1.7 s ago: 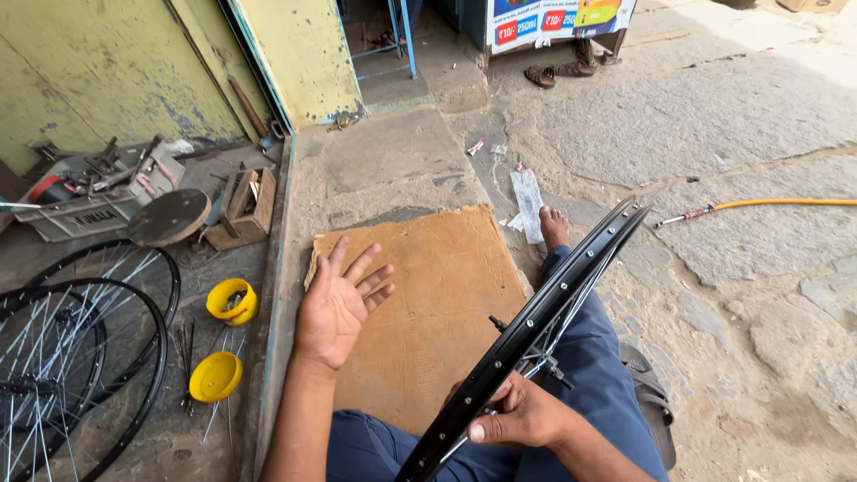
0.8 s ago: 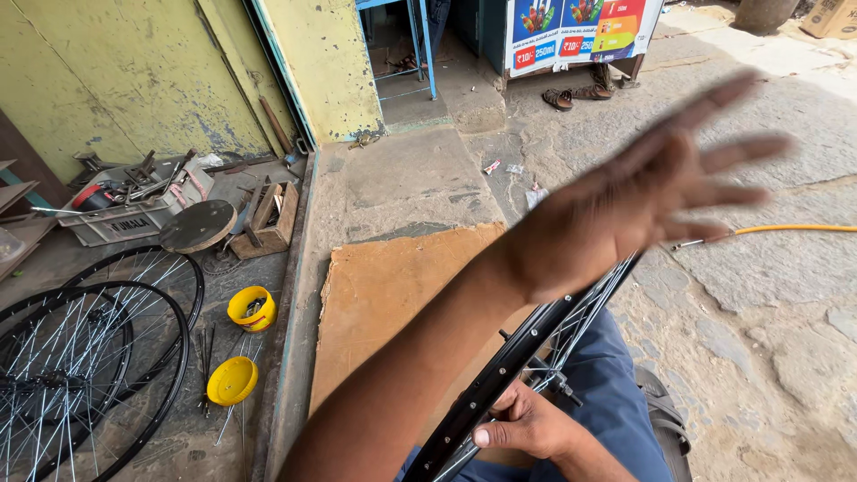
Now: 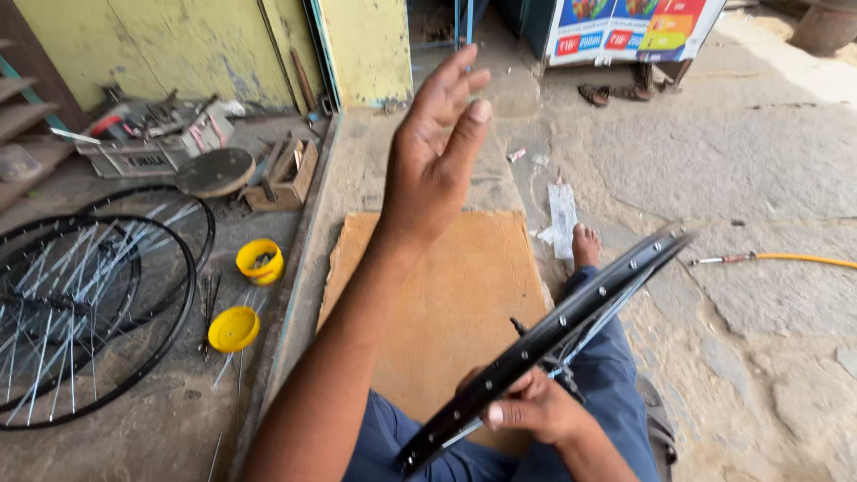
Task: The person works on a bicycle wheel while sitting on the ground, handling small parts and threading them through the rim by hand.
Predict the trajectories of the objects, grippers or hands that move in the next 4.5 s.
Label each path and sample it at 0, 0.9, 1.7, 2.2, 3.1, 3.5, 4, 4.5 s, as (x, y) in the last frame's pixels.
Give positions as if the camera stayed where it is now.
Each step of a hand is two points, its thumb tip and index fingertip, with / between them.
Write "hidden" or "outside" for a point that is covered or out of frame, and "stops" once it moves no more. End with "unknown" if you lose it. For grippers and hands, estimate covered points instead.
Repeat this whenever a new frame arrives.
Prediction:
black spoked bicycle wheel: (549, 352) (546, 343) (557, 317) (561, 319) (559, 321) (558, 318) (577, 327) (554, 325)
round metal spoke wrench: hidden (474, 371) (551, 322) (497, 363) (515, 370) (506, 396) (516, 401) (532, 356)
left hand: (481, 109)/(472, 55) (455, 386)/(453, 351) (451, 439)/(452, 408) (498, 382)/(493, 333) (498, 395)/(497, 359) (497, 408)/(497, 371) (498, 414)/(501, 379) (450, 413)/(442, 351)
right hand: (497, 428)/(480, 421) (462, 383)/(451, 363) (551, 348)/(528, 312) (483, 349)/(499, 345) (485, 381)/(495, 360) (516, 383)/(478, 372) (524, 422)/(496, 380) (507, 356)/(516, 346)

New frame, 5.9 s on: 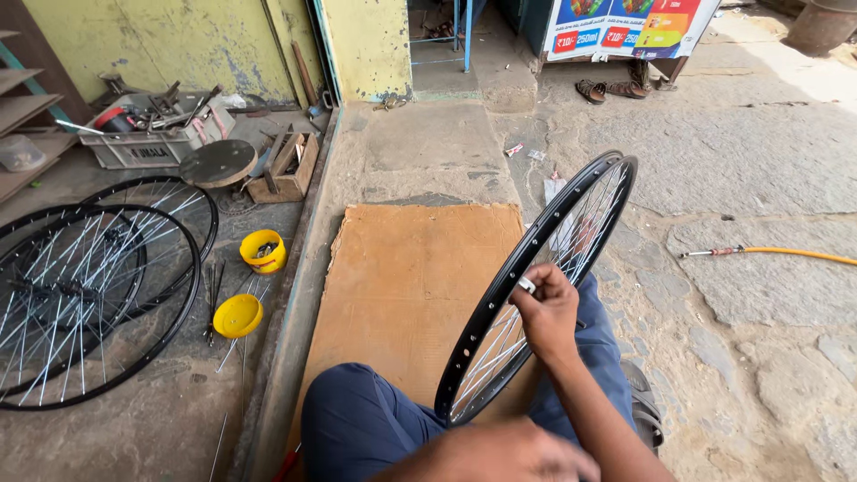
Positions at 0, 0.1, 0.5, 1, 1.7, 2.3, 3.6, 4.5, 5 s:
black spoked bicycle wheel: (538, 284) (548, 286) (561, 286) (553, 304) (559, 297) (544, 293) (544, 303) (549, 304) (535, 299)
round metal spoke wrench: (526, 284) (530, 295) (505, 316) (496, 324) (509, 343) (461, 315) (469, 282) (478, 281) (487, 304)
left hand: (568, 460)/(582, 442) (516, 365)/(523, 331) (496, 351)/(497, 309) (483, 351)/(486, 311) (494, 365)/(498, 324) (439, 334)/(446, 300) (428, 350)/(438, 296) (434, 359)/(437, 305) (395, 343)/(385, 289)
right hand: (511, 288)/(522, 283) (515, 299)/(524, 291) (506, 318)/(498, 311) (479, 342)/(468, 317) (500, 362)/(485, 348) (457, 329)/(466, 318) (450, 295)/(476, 261) (464, 297)/(487, 258) (478, 320)/(493, 285)

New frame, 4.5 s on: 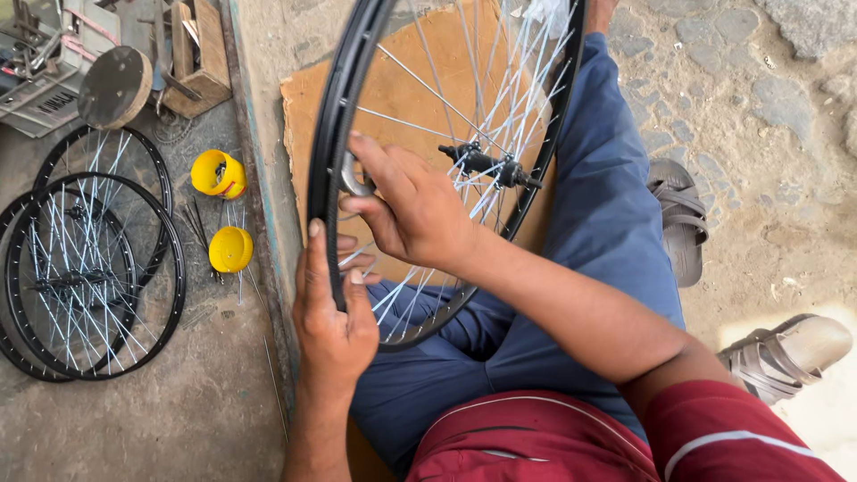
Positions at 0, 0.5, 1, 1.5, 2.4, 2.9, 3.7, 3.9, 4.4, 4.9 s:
black spoked bicycle wheel: (475, 161) (457, 158) (468, 171) (469, 180) (487, 181) (485, 167) (477, 137) (486, 149) (484, 145) (478, 143)
round metal spoke wrench: (355, 174) (366, 211) (312, 215) (315, 215) (311, 209) (316, 205) (348, 163) (348, 169) (370, 156) (375, 155)
left hand: (353, 272)/(319, 222) (312, 262)/(261, 214) (327, 265)/(284, 216) (315, 251)/(278, 212) (279, 267)/(276, 211) (292, 259)/(281, 206) (325, 218)/(313, 168) (327, 216)/(319, 165) (344, 214)/(331, 160) (351, 216)/(334, 159)
right hand: (345, 202)/(354, 136) (364, 234)/(362, 185) (324, 208)/(303, 206) (322, 238)/(317, 204) (327, 231)/(318, 183) (313, 216)/(301, 184) (338, 179)/(337, 165) (360, 178)/(355, 164) (355, 186)/(353, 182) (370, 172)/(371, 153)

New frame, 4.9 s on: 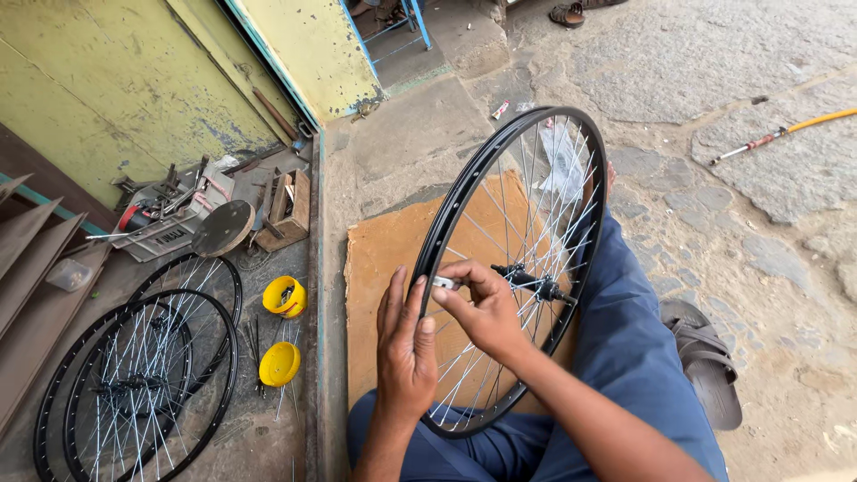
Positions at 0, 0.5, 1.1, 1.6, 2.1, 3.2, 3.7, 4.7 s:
black spoked bicycle wheel: (522, 278) (531, 287) (523, 304) (519, 302) (514, 303) (530, 304) (523, 306) (518, 290)
round metal spoke wrench: (443, 283) (443, 301) (405, 324) (399, 318) (415, 332) (423, 342) (424, 342) (434, 331)
left hand: (427, 319)/(421, 278) (426, 331)/(423, 294) (387, 361)/(383, 321) (393, 381)/(365, 344) (380, 382)/(365, 340) (396, 390)/(377, 351) (404, 379)/(398, 337) (408, 382)/(403, 327)
right hand: (438, 294)/(440, 281) (426, 297)/(431, 284) (406, 346)/(399, 305) (408, 323)/(412, 306) (426, 340)/(419, 320) (424, 345)/(419, 321) (426, 355)/(422, 325) (433, 345)/(424, 319)

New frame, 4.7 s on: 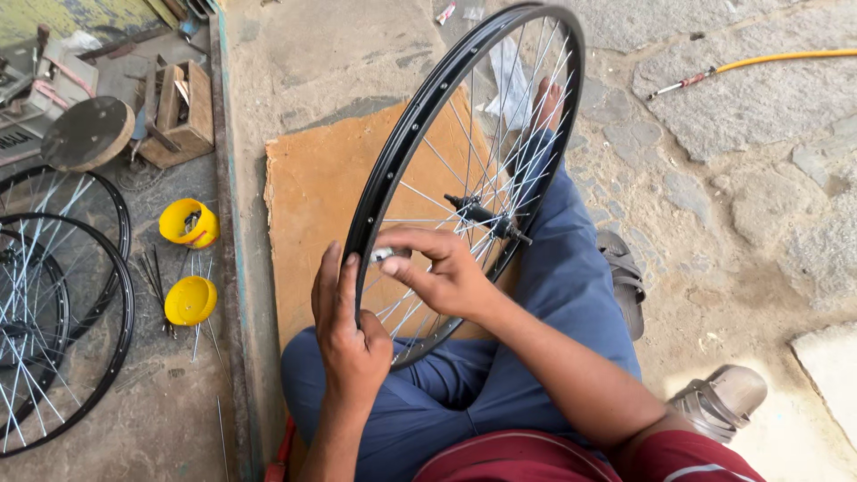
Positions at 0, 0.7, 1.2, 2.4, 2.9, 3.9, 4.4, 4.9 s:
black spoked bicycle wheel: (479, 208) (470, 212) (465, 211) (460, 222) (459, 207) (486, 214) (499, 207) (508, 201)
round metal spoke wrench: (384, 254) (409, 253) (427, 256) (450, 265) (449, 251) (396, 256) (410, 258) (510, 242)
left hand: (354, 310)/(350, 251) (369, 305)/(374, 246) (385, 305)/(386, 251) (411, 309)/(409, 265) (403, 304)/(404, 252) (370, 309)/(368, 249) (382, 308)/(384, 251) (448, 325)/(423, 265)
right hand: (383, 269)/(371, 241) (392, 270)/(390, 235) (419, 256)/(405, 240) (434, 247)/(454, 247) (418, 255)/(429, 239) (386, 252)/(401, 245) (414, 286)/(402, 262) (491, 267)/(504, 228)

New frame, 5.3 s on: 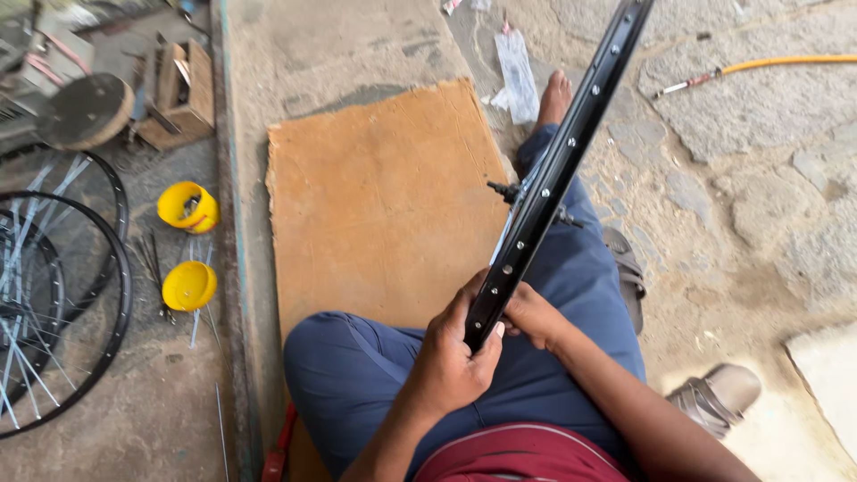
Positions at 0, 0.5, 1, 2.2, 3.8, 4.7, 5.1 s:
black spoked bicycle wheel: (542, 194) (526, 191) (447, 189) (812, 166) outside outside (675, 30)
left hand: (496, 325)/(492, 264) (464, 314)/(464, 274) (359, 255)/(340, 217) (704, 107)/(721, 46) (618, 243)/(623, 245) (616, 255)/(621, 252) (434, 87)/(401, 64)
right hand: (482, 291)/(482, 299) (476, 291)/(473, 296) (467, 269)/(483, 266) outside outside outside outside

